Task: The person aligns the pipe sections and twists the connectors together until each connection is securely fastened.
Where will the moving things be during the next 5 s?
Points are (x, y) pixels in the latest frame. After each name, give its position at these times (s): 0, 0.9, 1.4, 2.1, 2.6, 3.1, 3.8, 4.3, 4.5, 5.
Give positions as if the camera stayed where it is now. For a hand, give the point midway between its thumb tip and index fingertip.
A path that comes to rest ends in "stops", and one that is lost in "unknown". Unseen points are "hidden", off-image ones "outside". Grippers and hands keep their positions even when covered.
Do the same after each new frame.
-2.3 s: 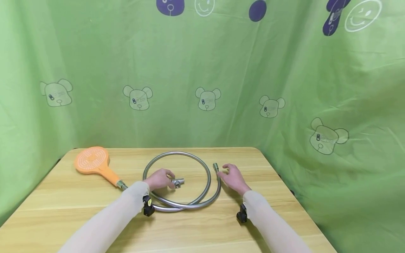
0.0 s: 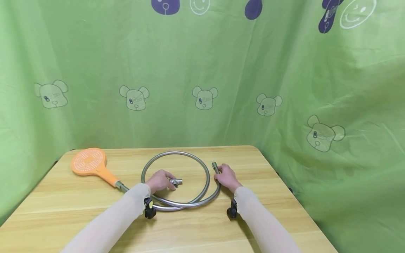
silver hose with orange shower head: (182, 205) (182, 205) (182, 207) (181, 207) (180, 207) (179, 207) (178, 207) (177, 208) (176, 209) (176, 213)
small chrome valve connector: (176, 182) (174, 178) (173, 177) (173, 174) (172, 171) (171, 168) (171, 166) stops
left hand: (186, 184) (185, 179) (183, 178) (184, 174) (182, 172) (182, 169) (182, 167) stops
right hand: (226, 172) (223, 163) (223, 160) (218, 158) (210, 156) (205, 158) (202, 160) (199, 163) (197, 163) (195, 165)

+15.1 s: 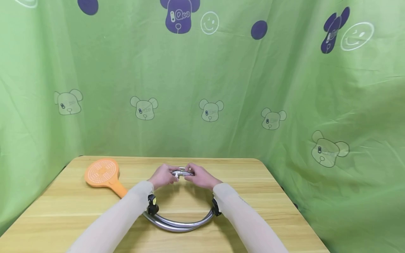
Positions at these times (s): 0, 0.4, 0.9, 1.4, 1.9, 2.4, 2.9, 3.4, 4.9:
small chrome valve connector: (177, 174) (177, 174) (177, 174) (176, 174) (176, 173) (176, 173) (177, 173) (179, 170) (202, 165)
right hand: (194, 175) (193, 174) (194, 173) (195, 175) (193, 175) (195, 175) (195, 175) (196, 172) (216, 171)

